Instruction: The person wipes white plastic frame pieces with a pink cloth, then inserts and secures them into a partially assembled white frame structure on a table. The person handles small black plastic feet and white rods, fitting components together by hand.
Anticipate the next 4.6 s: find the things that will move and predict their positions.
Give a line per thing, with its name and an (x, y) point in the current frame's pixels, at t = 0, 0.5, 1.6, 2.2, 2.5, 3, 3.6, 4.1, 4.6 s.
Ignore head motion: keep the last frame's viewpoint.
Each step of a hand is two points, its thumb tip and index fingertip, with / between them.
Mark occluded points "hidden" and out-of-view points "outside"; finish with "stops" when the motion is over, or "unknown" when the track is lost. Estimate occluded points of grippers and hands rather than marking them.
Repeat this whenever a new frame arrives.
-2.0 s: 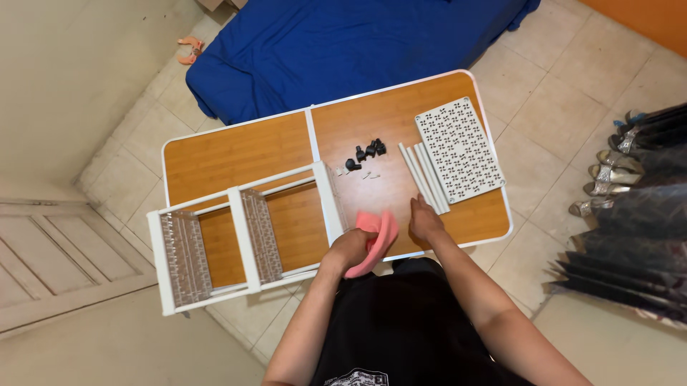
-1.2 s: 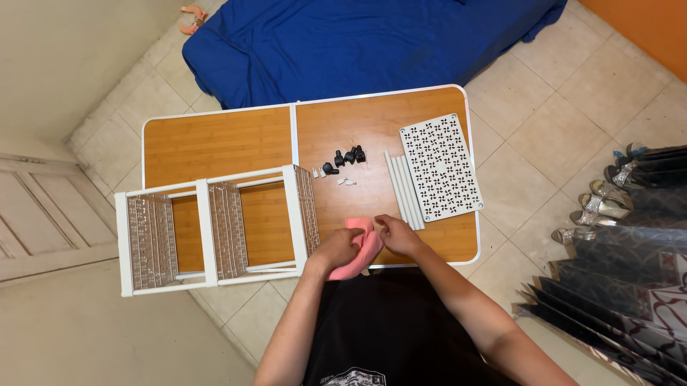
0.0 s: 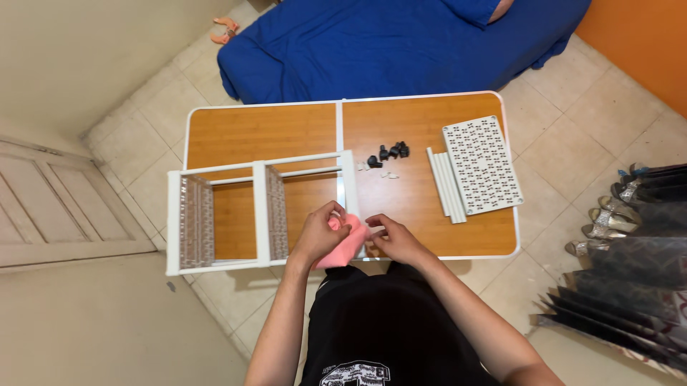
pink cloth: (346, 242) (338, 279) (343, 280) (369, 252) (411, 232) (413, 222) stops
left hand: (347, 228)/(343, 222) (349, 263)/(352, 240) (353, 262)/(357, 253) (362, 224)/(360, 204) (351, 209)/(344, 194) (318, 193)/(310, 190) (368, 232)/(358, 212) (369, 266)/(368, 262) (371, 266)/(365, 266)
right hand: (374, 238)/(368, 221) (355, 250)/(372, 217) (361, 249)/(373, 220) (351, 257)/(364, 215) (405, 231)/(412, 207) (379, 227)/(383, 203) (362, 239)/(371, 212) (357, 239)/(381, 209) (344, 232)/(350, 217)

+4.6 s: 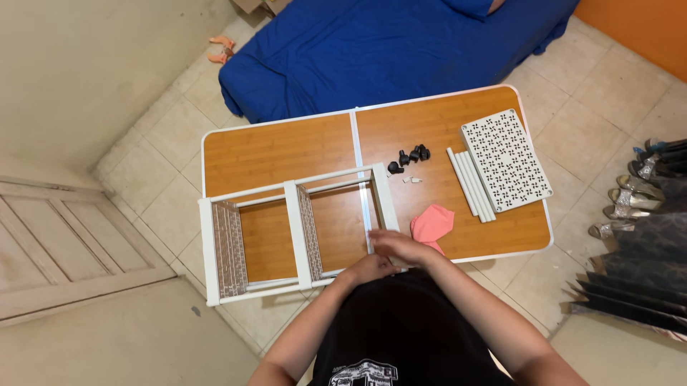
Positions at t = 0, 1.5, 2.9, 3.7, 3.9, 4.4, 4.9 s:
white plastic shelf rack: (299, 235) (293, 226) (290, 224) stops
left hand: (400, 273)/(392, 273) (395, 256)/(384, 255) (391, 256)/(380, 256) stops
right hand: (372, 242)/(373, 226) (380, 239)/(382, 222) (380, 234)/(386, 209) stops

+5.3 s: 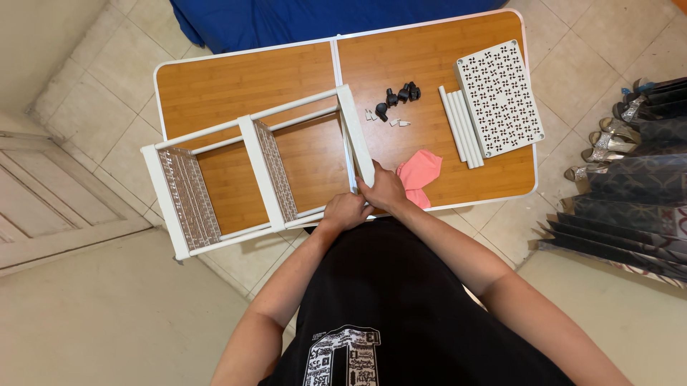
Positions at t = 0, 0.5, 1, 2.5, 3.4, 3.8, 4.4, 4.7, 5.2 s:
left hand: (371, 207)/(360, 209) (374, 208)/(360, 211) (375, 207)/(361, 211) (374, 209)/(361, 212) (375, 209)/(364, 214) (376, 208)/(364, 214) (378, 207)/(366, 208) (379, 207)/(368, 205) (379, 208)/(374, 200)
right hand: (359, 180)/(370, 160) (365, 186)/(377, 160) (365, 186)/(377, 158) (366, 187)/(378, 160) (366, 187)/(377, 160) (367, 186)/(375, 161) (366, 185)/(375, 160) (365, 184)/(373, 163) (390, 177)/(392, 170)

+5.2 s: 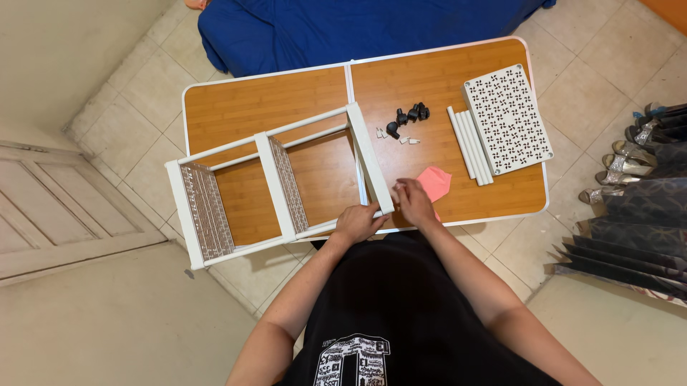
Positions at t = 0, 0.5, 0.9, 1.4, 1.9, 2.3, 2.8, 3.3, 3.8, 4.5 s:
white plastic shelf rack: (278, 187) (277, 186) (277, 187) (278, 186) (276, 190) (276, 188) (276, 193) (278, 189) (280, 192) (273, 170)
pink cloth: (434, 186) (420, 190) (378, 192) (367, 208) (375, 212) (386, 187) (427, 182) (430, 190) stops
left hand: (387, 218)/(381, 210) (384, 216)/(375, 204) (384, 205)/(370, 170) (367, 218)/(366, 197) (369, 216)/(372, 206) (381, 205)/(363, 154) (382, 217)/(372, 199) (387, 219)/(377, 213) (337, 144)/(325, 113) (353, 148)/(357, 140)
right hand: (397, 188)/(400, 182) (419, 197)/(423, 184) (396, 187)/(389, 176) (385, 211)/(387, 185) (386, 204)/(384, 189) (386, 196)/(388, 169) (400, 196)/(409, 173) (375, 204)/(377, 186) (378, 211)/(380, 187) (378, 225)/(384, 190)

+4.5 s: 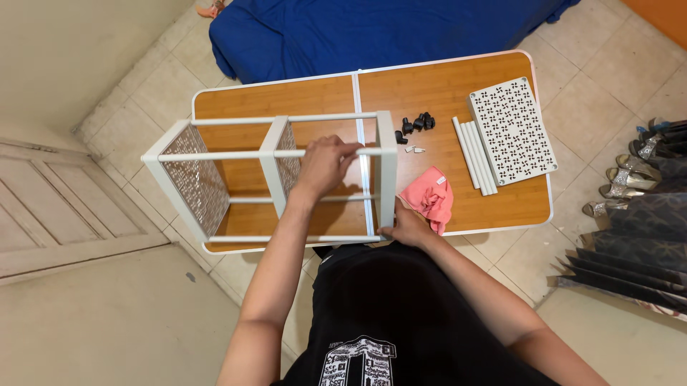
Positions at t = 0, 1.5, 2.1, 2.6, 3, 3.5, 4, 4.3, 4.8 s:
white plastic shelf rack: (277, 178) (274, 202) (274, 201) (279, 202) (281, 202) stops
left hand: (356, 156)/(360, 148) (377, 177)/(357, 168) (377, 216)/(374, 218) (342, 236)/(351, 224) (342, 237)/(353, 224) stops
right hand: (380, 233)/(387, 197) (380, 210)/(393, 170) (376, 215)/(368, 175) (373, 208)/(362, 184) (372, 208)/(366, 181) (366, 205)/(366, 175) (371, 206)/(360, 185) (366, 210)/(359, 187) (371, 201)/(372, 175)

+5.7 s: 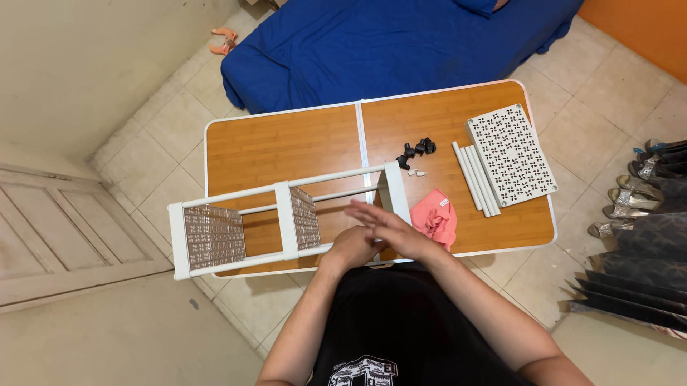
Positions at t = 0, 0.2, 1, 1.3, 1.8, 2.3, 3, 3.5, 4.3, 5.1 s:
right hand: (374, 233)/(357, 202) (375, 219)/(371, 190) (371, 220)/(381, 187) (370, 217)/(378, 187) (361, 230)/(360, 197) (368, 222)/(364, 201) (391, 216)/(405, 186) (390, 216)/(406, 192) (393, 220)/(402, 193) (391, 221)/(401, 193)

